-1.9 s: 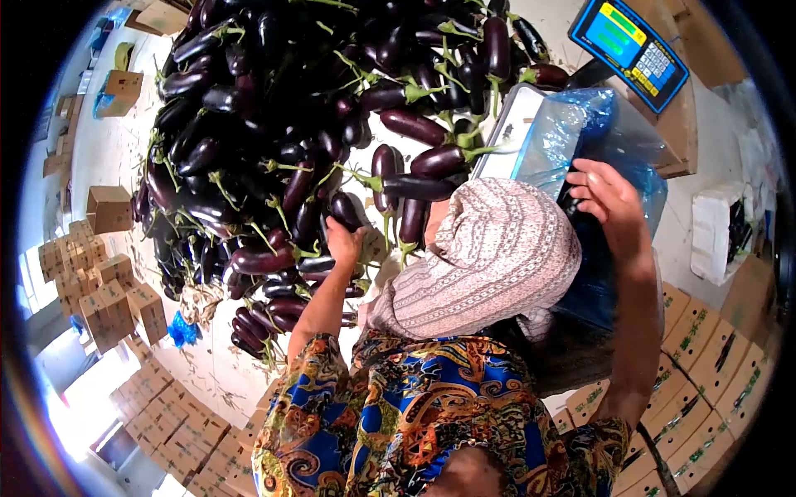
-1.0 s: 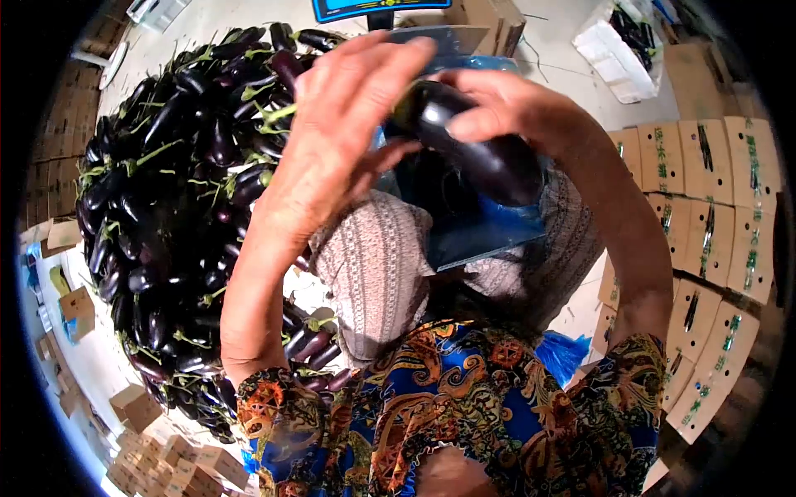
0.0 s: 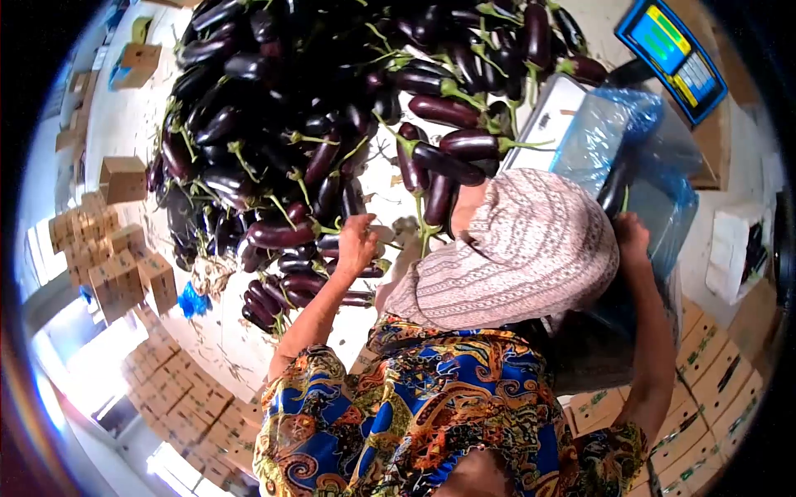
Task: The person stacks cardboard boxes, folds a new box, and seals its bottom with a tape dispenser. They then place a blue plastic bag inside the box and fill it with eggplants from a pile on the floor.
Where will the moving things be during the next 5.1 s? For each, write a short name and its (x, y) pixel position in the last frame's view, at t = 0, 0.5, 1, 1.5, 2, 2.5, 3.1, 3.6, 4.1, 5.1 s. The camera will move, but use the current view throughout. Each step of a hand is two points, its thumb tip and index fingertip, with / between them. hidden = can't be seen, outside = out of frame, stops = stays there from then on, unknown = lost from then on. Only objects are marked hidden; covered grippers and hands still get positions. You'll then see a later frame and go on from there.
long-stemmed purple eggplant: (327, 198) (331, 199) (431, 114) (702, 242) (600, 240) hidden hidden (578, 251) hidden hidden
glossy dark eggplant: (352, 196) (352, 196) (352, 196) (352, 196) (352, 196) (352, 196) (354, 202) (470, 87) (626, 216) (602, 244)
left hand: (374, 230)/(372, 217) (342, 202)/(330, 190) (400, 111)/(416, 78) (705, 175)/(693, 156) (448, 158)/(452, 153) (339, 216)/(343, 214) (364, 240)/(369, 219) (463, 54)/(440, 19) (665, 202)/(650, 183) (639, 208)/(642, 197)
right hand: (612, 229)/(621, 224) (626, 236)/(628, 227) (651, 219)/(654, 195) (702, 235)/(699, 191) (598, 221)/(599, 225) (592, 219)/(595, 218) (585, 229)/(598, 214) (586, 232)/(579, 222) (572, 255)/(568, 241) (611, 222)/(622, 220)

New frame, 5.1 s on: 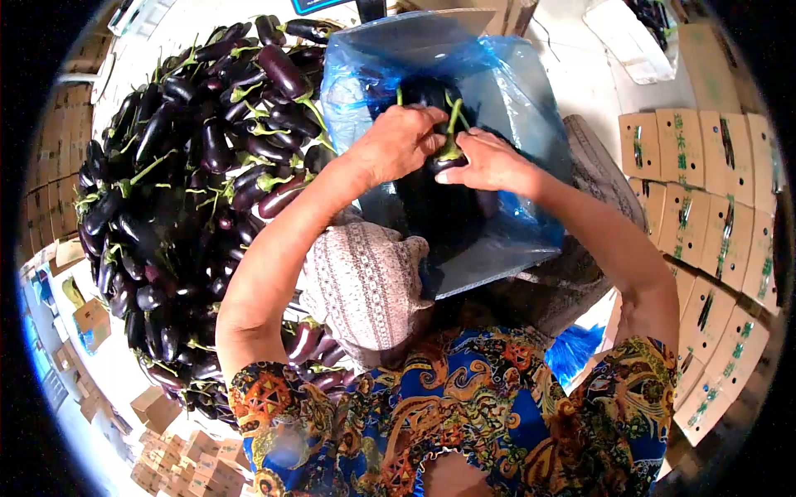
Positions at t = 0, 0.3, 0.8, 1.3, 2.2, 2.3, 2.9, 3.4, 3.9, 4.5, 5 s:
dark purple eggplant: hidden hidden hidden hidden (480, 162) (479, 155) (509, 164) (445, 115) (430, 120) hidden hidden
long-stemmed purple eggplant: hidden (414, 196) (422, 189) (430, 183) (573, 62) (566, 70) (595, 83) (604, 84) (592, 81) (540, 124) (418, 188)
glossy dark eggplant: (455, 193) (457, 187) (464, 183) (472, 180) (597, 112) (595, 114) (606, 121) (615, 124) (608, 125) (578, 148) (478, 182)
left hand: (442, 138)/(442, 122) (256, 192)/(266, 170) (345, 369)/(346, 368) (298, 281)/(300, 275) (465, 139)/(459, 132) (471, 129)/(464, 114) (476, 91)/(472, 103) (462, 163)/(444, 157) (459, 167)/(456, 164) (428, 68)/(432, 79) (386, 113)/(404, 100)
right hand: (439, 171)/(462, 149) (403, 153)/(424, 140) (411, 138)/(426, 121) (415, 139)/(409, 125) (687, 58)/(656, 47) (669, 57)/(643, 58) (693, 81)/(664, 69) (706, 93)/(676, 76) (684, 75)/(659, 71) (619, 39)/(593, 46) (400, 108)/(417, 127)

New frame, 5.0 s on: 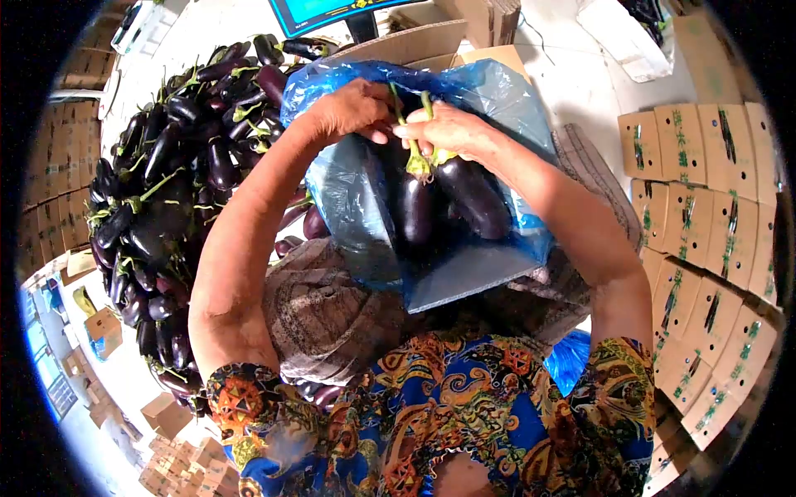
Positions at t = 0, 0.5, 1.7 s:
left hand: (382, 135)/(398, 121) (396, 122)/(402, 116) (316, 303)/(318, 299)
right hand: (393, 131)/(411, 147) (430, 159)/(452, 147) (416, 143)/(429, 135)

